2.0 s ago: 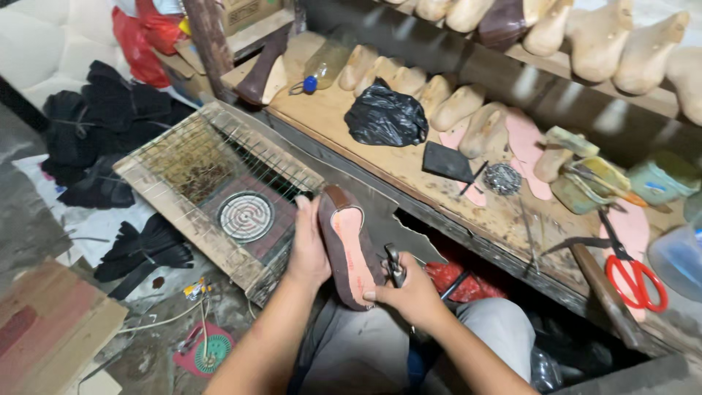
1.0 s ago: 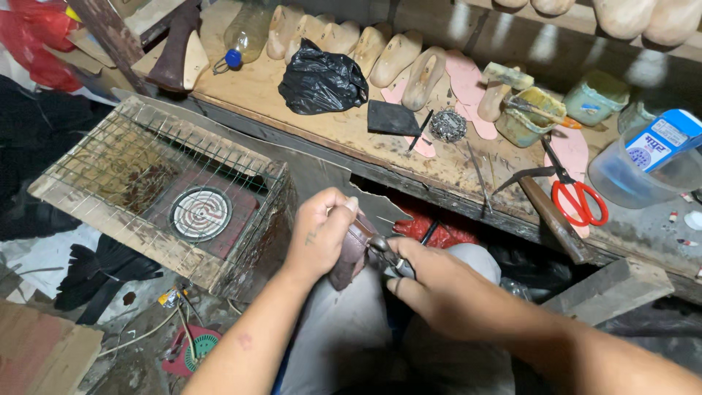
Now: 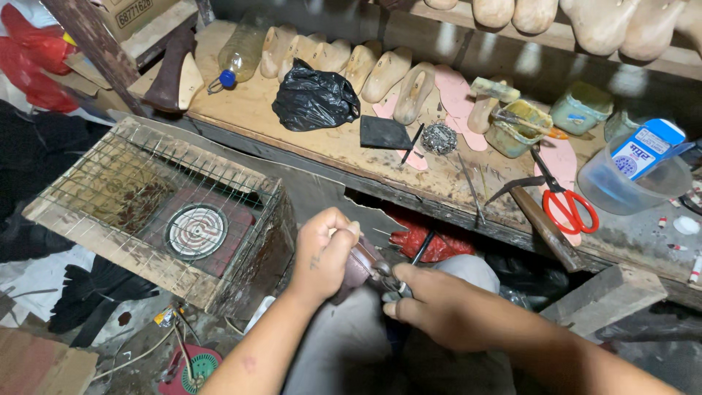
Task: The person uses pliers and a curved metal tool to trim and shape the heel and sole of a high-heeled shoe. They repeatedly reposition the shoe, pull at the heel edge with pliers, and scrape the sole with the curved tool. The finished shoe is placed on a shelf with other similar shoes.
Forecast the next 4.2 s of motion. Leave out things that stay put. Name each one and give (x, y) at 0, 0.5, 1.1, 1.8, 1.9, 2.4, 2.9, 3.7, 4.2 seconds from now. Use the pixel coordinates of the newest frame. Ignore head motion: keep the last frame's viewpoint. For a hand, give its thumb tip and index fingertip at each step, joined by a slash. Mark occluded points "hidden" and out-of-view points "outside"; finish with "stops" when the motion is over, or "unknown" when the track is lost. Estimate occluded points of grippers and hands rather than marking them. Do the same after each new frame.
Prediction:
brown shoe with pink insole: (355, 267) (343, 251) (371, 234) (334, 244) (331, 249) (332, 252) (321, 248) (339, 250) (328, 244)
metal pincer pliers: (392, 285) (383, 254) (393, 237) (382, 241) (358, 272) (363, 277) (363, 276) (365, 260) (350, 249)
left hand: (354, 227)/(350, 242) (341, 197)/(339, 215) (358, 188)/(351, 210) (317, 181)/(322, 195) (323, 190)/(322, 208) (326, 214)/(330, 223) (305, 203)/(312, 213) (328, 203)/(332, 216) (312, 197)/(326, 201)
right hand: (391, 310)/(399, 298) (367, 263)/(366, 259) (403, 258)/(415, 241) (362, 259)/(367, 252) (355, 273)/(345, 278) (344, 293)/(341, 283) (354, 299)/(341, 283) (370, 284)/(382, 275) (346, 263)/(354, 249)

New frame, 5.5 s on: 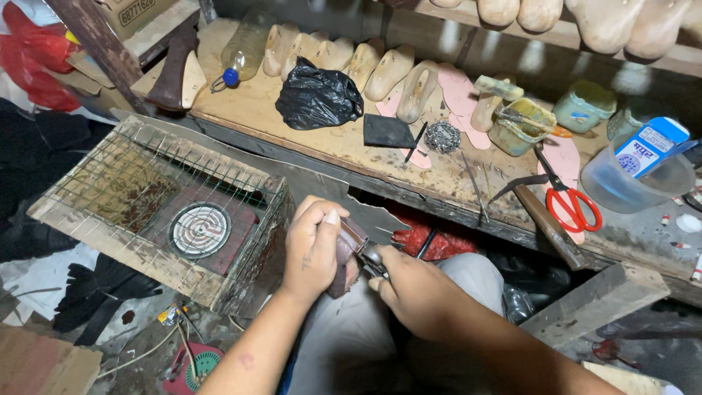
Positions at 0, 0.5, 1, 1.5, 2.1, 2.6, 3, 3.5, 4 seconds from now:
brown shoe with pink insole: (346, 255) (355, 252) (360, 252) (332, 257) (343, 260) (335, 264) (340, 264) (334, 264) (330, 262)
metal pincer pliers: (374, 263) (383, 267) (387, 267) (347, 248) (358, 256) (343, 251) (349, 251) (341, 253) (335, 259)
left hand: (331, 214)/(341, 216) (343, 215)/(351, 217) (347, 220)/(355, 223) (332, 241)/(333, 212) (335, 246)/(342, 218) (333, 241)/(338, 216) (334, 250)/(340, 227) (330, 248)/(334, 231) (326, 248)/(330, 232)
right hand: (374, 283)/(377, 260) (390, 289)/(394, 267) (398, 293)/(404, 282) (359, 278)/(368, 261) (368, 277)/(374, 259) (354, 268)/(360, 261) (363, 270)/(368, 262) (344, 274)/(355, 268) (336, 271)/(352, 266)

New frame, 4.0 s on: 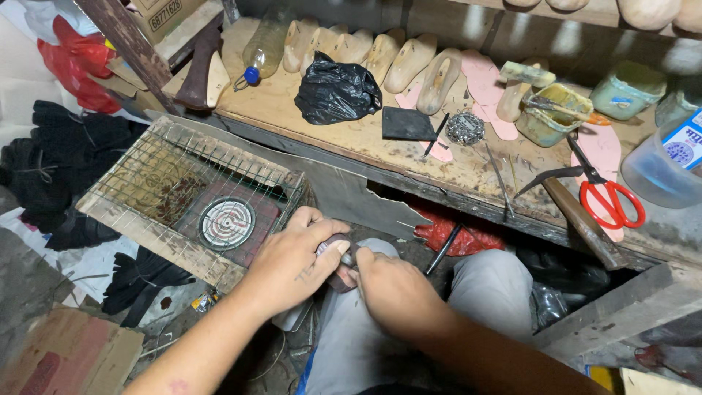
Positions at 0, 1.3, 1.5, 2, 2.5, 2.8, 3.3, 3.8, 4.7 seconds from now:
brown shoe with pink insole: (342, 263) (328, 247) (336, 249) (338, 252) (379, 251) (407, 271) (411, 271) (409, 273) (408, 277)
metal pincer pliers: (350, 259) (338, 264) (337, 268) (337, 280) (400, 252) (423, 247) (419, 248) (414, 246) (406, 253)
left hand: (338, 250)/(343, 232) (323, 247)/(321, 229) (322, 249)/(319, 228) (320, 251)/(315, 233) (350, 245)/(354, 235) (387, 259)/(390, 254) (387, 265)/(390, 253) (391, 273)/(389, 258) (389, 295)/(394, 259)
right hand: (350, 272)/(367, 266) (332, 284)/(341, 277) (325, 282)/(336, 271) (321, 290)/(320, 287) (391, 272)/(384, 259) (417, 267)/(425, 252) (415, 267)/(425, 250) (414, 273)/(424, 255) (404, 287)/(414, 251)

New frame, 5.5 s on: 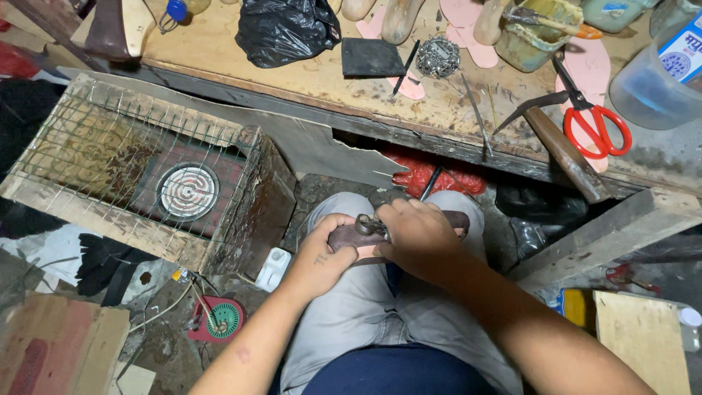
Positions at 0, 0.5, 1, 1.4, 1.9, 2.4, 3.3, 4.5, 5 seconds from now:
brown shoe with pink insole: (376, 240) (386, 228) (398, 222) (398, 222) (399, 222) (387, 223) (381, 217) (297, 272) (301, 267)
metal pincer pliers: (375, 227) (394, 195) (436, 110) (449, 119) (449, 119) (449, 119) (449, 119) (448, 100) (511, 41)
wooden-handled hammer with curved metal head: (559, 146) (559, 146) (559, 146) (553, 144) (533, 146) (424, 227) (405, 190) (547, 124) (547, 124)
left hand: (353, 251)/(355, 224) (366, 259)/(341, 203) (369, 251)/(358, 199) (361, 250)/(350, 200) (364, 250)/(349, 201) (364, 251)/(350, 204) (364, 245)/(353, 198) (316, 233)/(309, 183) (319, 236)/(317, 184)
right hand: (379, 255)/(386, 225) (385, 229)/(395, 190) (443, 131)/(452, 98) (509, 138)/(528, 110) (527, 170)/(538, 152) (409, 245)/(419, 237) (408, 220)/(419, 202) (451, 110)/(461, 91) (492, 85)/(504, 59)

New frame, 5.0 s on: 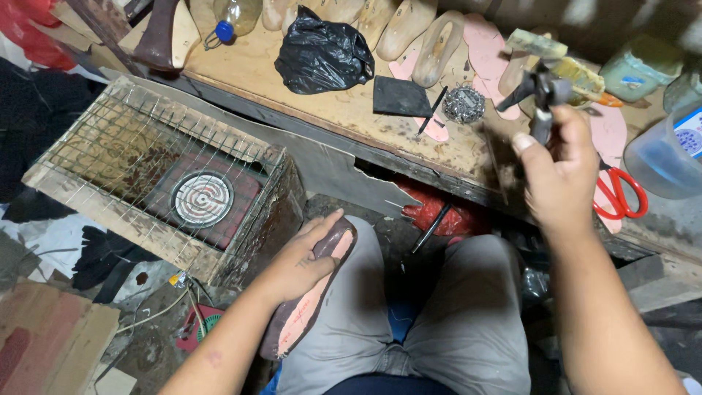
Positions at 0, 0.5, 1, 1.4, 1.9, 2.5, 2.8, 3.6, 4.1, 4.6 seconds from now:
brown shoe with pink insole: (310, 292) (319, 296) (324, 294) (320, 302) (317, 304) (314, 305) (314, 299) stops
metal pincer pliers: (542, 108) (373, 258) (369, 252) (369, 244) (364, 244) (371, 244) (365, 246) (367, 249) (370, 248) (375, 248)
left hand: (332, 263)/(336, 212) (340, 248)/(344, 214) (350, 250)/(352, 213) (352, 248)/(359, 217) (350, 241)/(356, 217) (350, 243)/(356, 221) (350, 239)/(356, 220) (351, 241)/(351, 224) stops
right hand: (520, 144)/(533, 122) (397, 272)/(371, 241) (384, 263)/(378, 257) (383, 255)/(380, 248) (387, 256)/(389, 252) (375, 265)/(383, 252) (381, 256)/(383, 252) (367, 267)/(382, 254) (368, 274)/(382, 257) (368, 270)/(379, 268)

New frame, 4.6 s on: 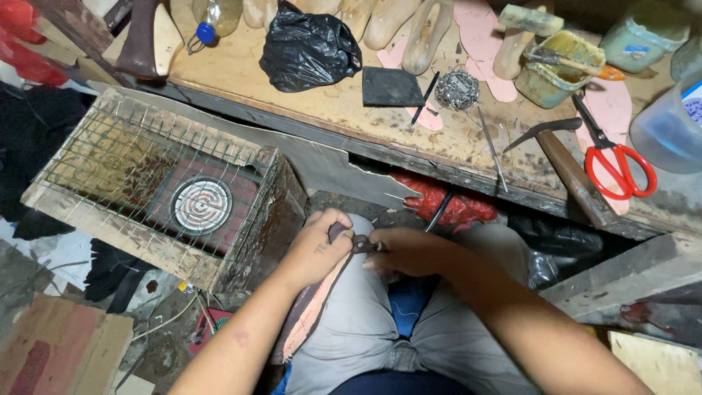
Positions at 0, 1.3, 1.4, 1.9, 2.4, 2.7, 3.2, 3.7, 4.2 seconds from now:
brown shoe with pink insole: (313, 296) (395, 254) (394, 255) (396, 260) (403, 246) (422, 246) (419, 241) (418, 241) (425, 237)
metal pincer pliers: (371, 247) (461, 148) stops
wooden-handled hammer with curved metal head: (570, 169) (570, 169) (561, 164) (567, 159) (423, 250) (409, 271) (417, 254) (475, 288) (437, 262)
left hand: (348, 236)/(346, 222) (336, 238)/(342, 217) (331, 239)/(341, 219) (341, 248)/(353, 225) (379, 264)/(372, 221) (382, 266)/(377, 223) (380, 259)/(375, 218) stops
right hand: (369, 267)/(380, 264) (486, 154)/(504, 137) (517, 151)/(534, 134) (557, 167)/(580, 152) (444, 263)/(437, 227) (417, 285)/(412, 247) (435, 280)/(435, 256) (459, 295)/(447, 263) (449, 289)/(453, 259)

